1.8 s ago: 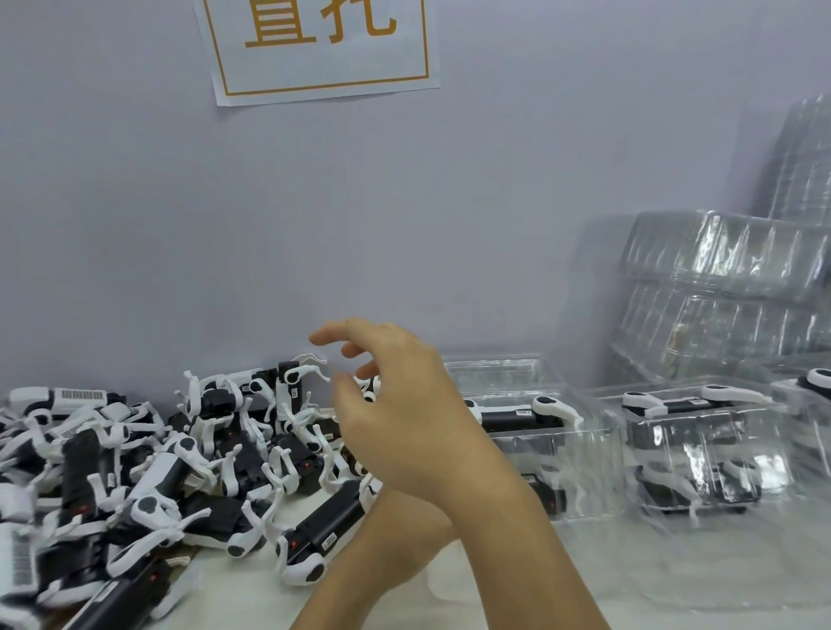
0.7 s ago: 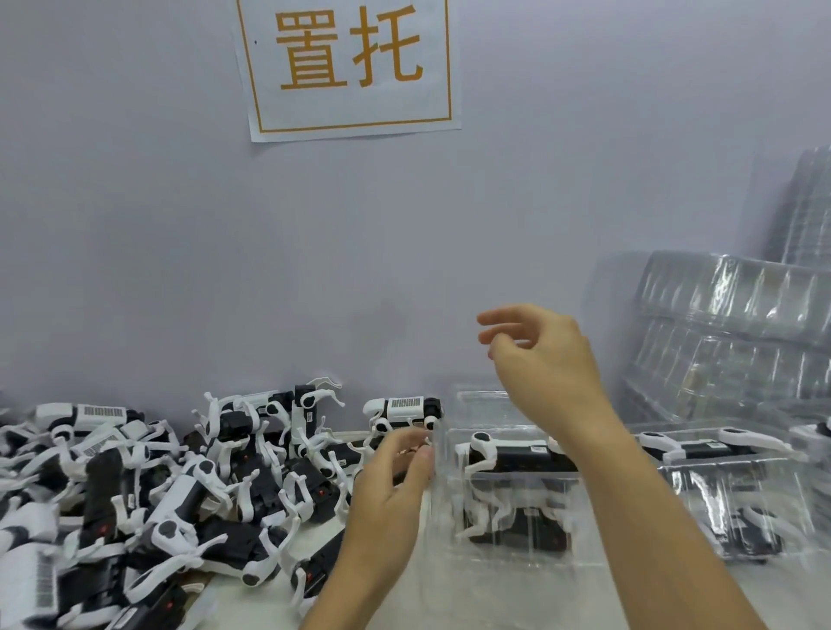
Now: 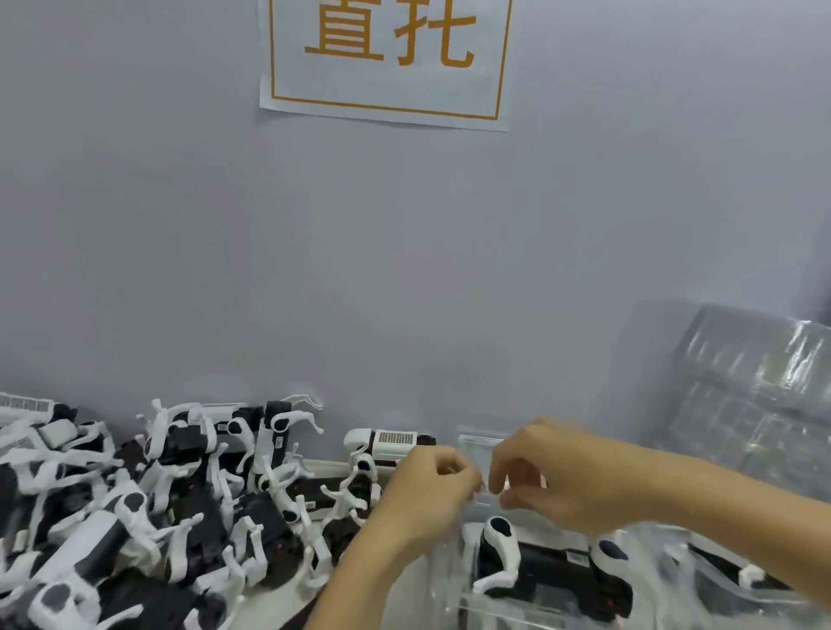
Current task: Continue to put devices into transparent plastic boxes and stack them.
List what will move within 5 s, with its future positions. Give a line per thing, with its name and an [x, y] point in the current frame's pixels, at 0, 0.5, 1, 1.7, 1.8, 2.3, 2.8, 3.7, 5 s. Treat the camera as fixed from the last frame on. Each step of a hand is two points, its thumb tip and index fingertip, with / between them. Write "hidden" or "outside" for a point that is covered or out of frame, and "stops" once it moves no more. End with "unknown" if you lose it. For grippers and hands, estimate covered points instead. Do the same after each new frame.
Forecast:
stack of clear plastic trays: [519, 474] [529, 477] [531, 481] [534, 476] [533, 473] [540, 420] [523, 402] [533, 384] [460, 313]
left hand: [474, 473]/[482, 494] [435, 443]/[442, 450] [486, 499]/[462, 503] [482, 501]/[481, 512] [482, 501]/[477, 519] [480, 502]/[468, 511] [472, 528]/[464, 537] [505, 456]/[471, 423] [384, 448]/[389, 420]
right hand: [494, 491]/[494, 494] [479, 485]/[477, 491] [486, 459]/[494, 460] [522, 480]/[524, 499] [516, 478]/[518, 487] [523, 414]/[524, 400] [513, 410]/[522, 398] [520, 402]/[535, 392] [478, 363]/[479, 356]

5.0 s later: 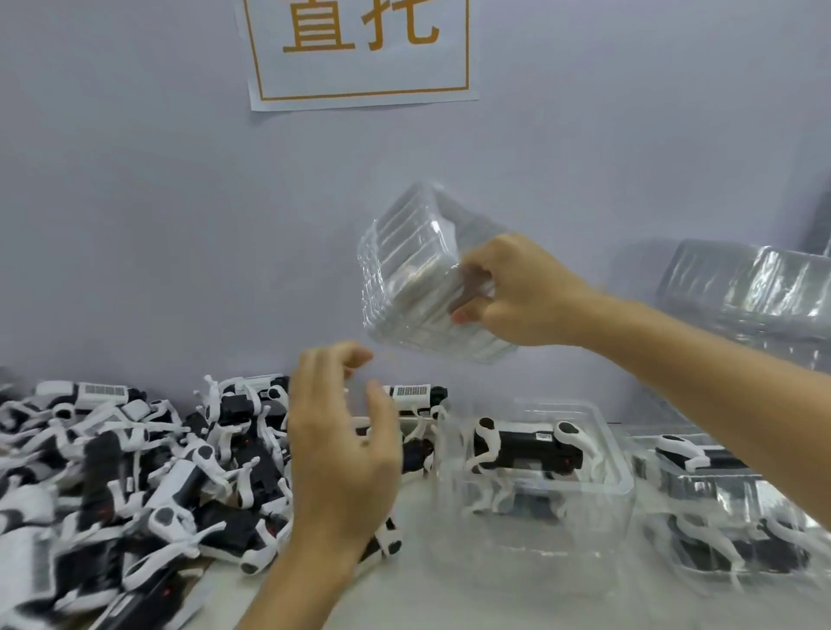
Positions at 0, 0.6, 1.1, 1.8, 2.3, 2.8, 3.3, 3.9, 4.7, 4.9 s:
stack of clear plastic trays: [439, 275] [518, 334] [538, 373] [525, 390] [517, 383] [519, 379] [515, 384] [510, 388] [514, 398] [526, 402]
single clear plastic tray: hidden hidden hidden hidden hidden hidden hidden [523, 384] [547, 307] [537, 287]
left hand: [378, 383]/[380, 363] [456, 393]/[445, 385] [490, 422]/[478, 424] [454, 374]/[458, 408] [480, 381]/[457, 393] [481, 389]/[456, 398] [474, 400]/[463, 396] [461, 405]/[459, 400] [462, 431]/[461, 419] [458, 433]/[467, 436]
right hand: [458, 315]/[458, 309] [506, 347]/[524, 332] [514, 384]/[520, 370] [494, 414]/[506, 394] [506, 381]/[514, 368] [515, 373]/[525, 366] [511, 378]/[523, 372] [472, 360]/[516, 360] [491, 261]/[511, 283] [494, 220]/[510, 252]

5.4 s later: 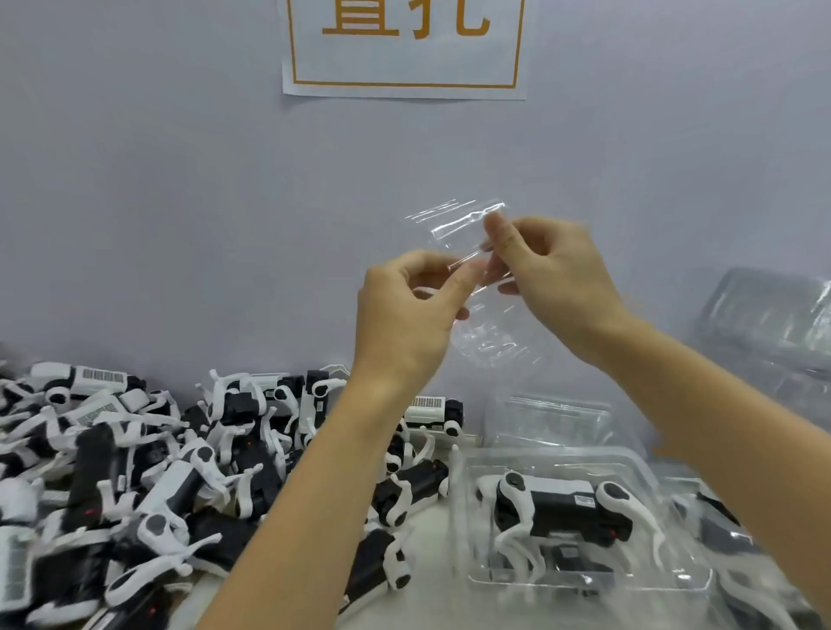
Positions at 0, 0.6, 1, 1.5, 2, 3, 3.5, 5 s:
single clear plastic tray: [474, 286] [341, 347] [304, 420] [335, 471] [348, 557] outside outside outside
black and white robot dog: [367, 572] [367, 572] [367, 572] [367, 572] [343, 563] [251, 449] [270, 420] [334, 463]
left hand: [482, 253]/[475, 267] [299, 342]/[323, 343] [275, 428]/[293, 423] [160, 440]/[246, 477] [303, 597]/[304, 605] [176, 488]/[167, 483] [190, 470]/[187, 467] [258, 462]/[283, 446]
right hand: [485, 211]/[478, 250] [377, 292]/[351, 309] [339, 385]/[314, 401] [396, 397]/[355, 406] [388, 440]/[357, 480] outside outside [347, 514]/[325, 477]

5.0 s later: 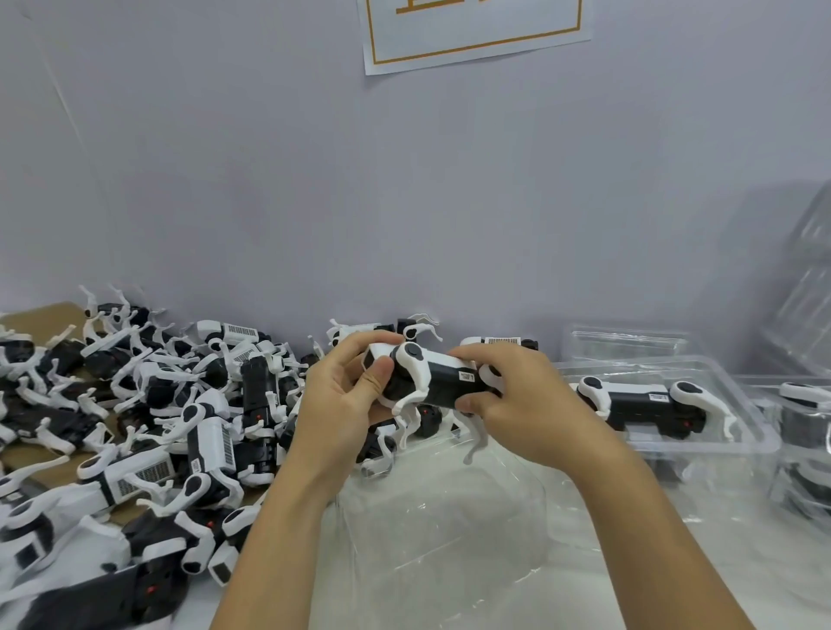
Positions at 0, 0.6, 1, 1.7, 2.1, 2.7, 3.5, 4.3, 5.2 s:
black and white robot dog: [435, 378] [450, 360] [430, 396] [422, 449] [422, 468] [429, 471] [429, 484] [429, 493] [434, 495]
left hand: [390, 357]/[407, 344] [409, 326]/[421, 331] [353, 468]/[385, 450] [368, 468]/[389, 465] [365, 448]/[390, 446] [379, 450]/[398, 441] [382, 477]/[390, 448] [370, 492]/[391, 457] [409, 474]/[396, 484]
right hand: [456, 398]/[437, 370] [448, 376]/[454, 359] [437, 412]/[427, 384] [422, 464]/[409, 434] [419, 482]/[414, 447] [416, 480]/[411, 449] [419, 495]/[412, 451] [427, 492]/[412, 458] [448, 479]/[429, 442]

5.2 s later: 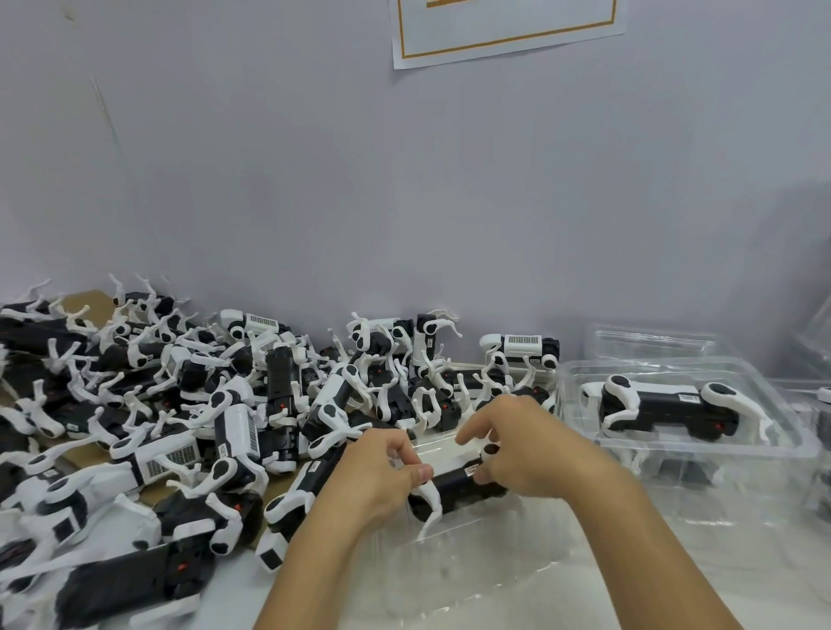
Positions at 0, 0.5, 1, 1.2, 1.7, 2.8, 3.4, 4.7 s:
single clear plastic tray: [470, 526] [469, 526] [469, 528] [467, 529] [466, 526] [472, 516] [469, 521] [460, 406]
black and white robot dog: [458, 487] [459, 485] [460, 488] [459, 490] [460, 490] [473, 484] [470, 489] [453, 416]
left hand: [431, 467]/[419, 476] [431, 466]/[417, 475] [432, 465]/[421, 473] [433, 464]/[420, 473] [433, 466]/[423, 470] [511, 543]/[480, 457] [508, 536]/[474, 478] [501, 470]/[460, 403]
right hand: [471, 473]/[452, 435] [494, 447]/[487, 434] [506, 449]/[495, 447] [501, 447]/[491, 431] [508, 441]/[491, 434] [482, 416]/[462, 402] [471, 427]/[454, 434] [462, 366]/[464, 326]

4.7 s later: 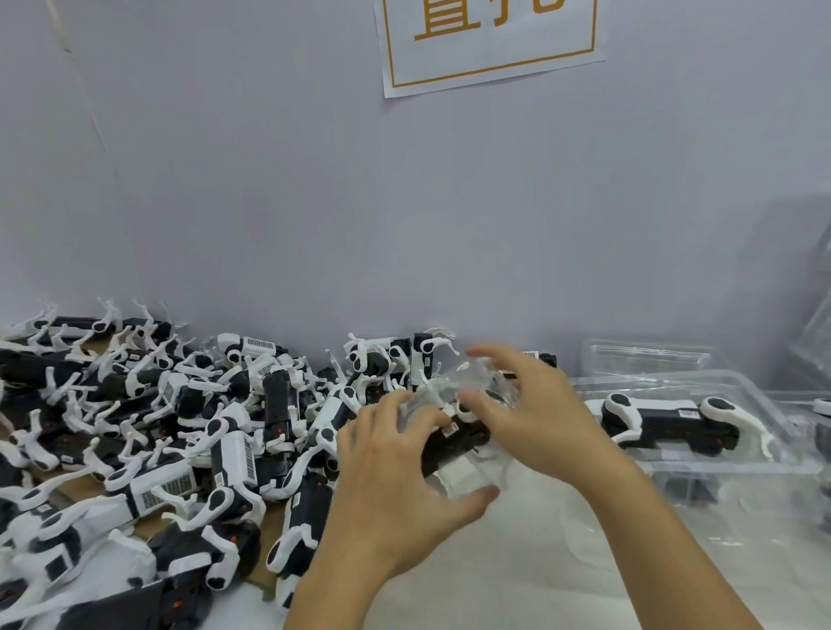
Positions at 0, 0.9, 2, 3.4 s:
single clear plastic tray: [457, 429] [454, 565] stops
black and white robot dog: [451, 439] [429, 530] [440, 526] [447, 525]
left hand: [499, 494]/[457, 425] [385, 472]/[413, 472] [384, 467]/[412, 470] [439, 511]/[438, 508]
right hand: [458, 388]/[459, 347] [392, 534]/[383, 496] [468, 495]/[464, 481] [471, 497]/[462, 482]

